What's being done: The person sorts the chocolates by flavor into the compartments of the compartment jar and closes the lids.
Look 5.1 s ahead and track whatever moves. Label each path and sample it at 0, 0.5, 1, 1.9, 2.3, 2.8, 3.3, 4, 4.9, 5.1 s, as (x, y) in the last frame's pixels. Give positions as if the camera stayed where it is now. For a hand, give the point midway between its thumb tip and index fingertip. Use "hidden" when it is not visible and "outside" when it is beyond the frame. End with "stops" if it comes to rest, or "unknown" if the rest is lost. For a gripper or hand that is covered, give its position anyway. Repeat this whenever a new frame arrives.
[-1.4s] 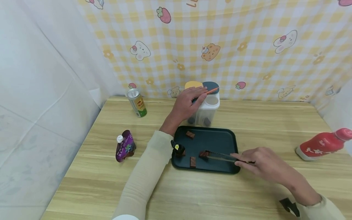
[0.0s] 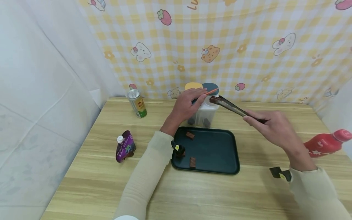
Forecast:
metal tongs: (237, 110) (234, 112) (233, 111) (223, 147) (215, 159) (214, 162) (214, 163) (214, 164) (218, 156) (222, 148)
brown wrapped chocolate: (193, 163) (193, 163) (193, 163) (193, 163) (193, 163) (193, 163) (193, 163) (193, 162) (196, 153) (200, 143)
right hand: (244, 116) (239, 116) (239, 116) (228, 151) (219, 162) (217, 165) (217, 167) (216, 167) (222, 159) (228, 152)

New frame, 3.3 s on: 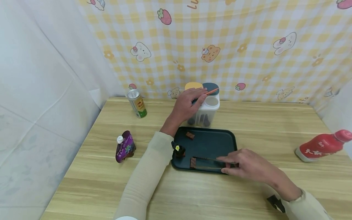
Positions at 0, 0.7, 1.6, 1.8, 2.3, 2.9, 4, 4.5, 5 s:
metal tongs: (215, 164) (215, 164) (218, 157) (223, 148) (236, 122) (232, 112) (231, 112) (231, 112) (228, 125)
brown wrapped chocolate: (193, 163) (193, 162) (196, 154) (201, 144) (215, 111) (213, 99) (213, 100) hidden hidden
right hand: (218, 167) (217, 168) (222, 160) (228, 152) (241, 129) (236, 117) (235, 117) (235, 117) (232, 132)

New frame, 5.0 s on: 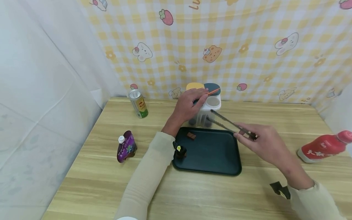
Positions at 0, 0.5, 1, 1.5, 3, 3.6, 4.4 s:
metal tongs: (230, 125) (210, 153) (203, 157) (202, 157) (215, 144) (239, 120) (239, 113)
brown wrapped chocolate: (184, 156) (184, 156) (184, 156) (184, 156) (194, 138) (214, 108) (215, 103)
right hand: (233, 132) (215, 155) (207, 159) (208, 159) (223, 148) (246, 127) (245, 120)

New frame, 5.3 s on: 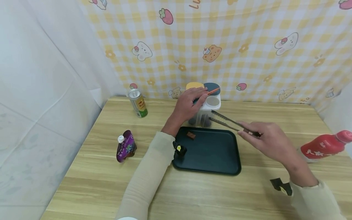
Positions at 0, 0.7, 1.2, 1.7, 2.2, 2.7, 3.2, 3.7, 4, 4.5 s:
metal tongs: (232, 125) (210, 141) (209, 141) (209, 141) (209, 141) (216, 138) (232, 126) (238, 114) stops
brown wrapped chocolate: (191, 136) (191, 136) (191, 136) (191, 135) (191, 135) (196, 131) (209, 115) (215, 101) (214, 100) (213, 102)
right hand: (238, 130) (215, 144) (212, 144) (212, 144) (213, 144) (220, 142) (239, 132) (245, 120) (243, 119) (242, 118)

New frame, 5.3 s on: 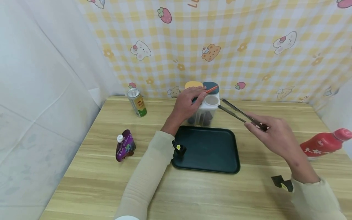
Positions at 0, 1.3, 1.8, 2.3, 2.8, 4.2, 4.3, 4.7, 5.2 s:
metal tongs: (241, 115) (249, 147) (248, 147) stops
orange flip lid: (211, 90) (212, 91) (212, 91) (212, 90) (211, 93) (209, 99) stops
right hand: (245, 121) (253, 152) (252, 151) (250, 148) (232, 112) (213, 96) stops

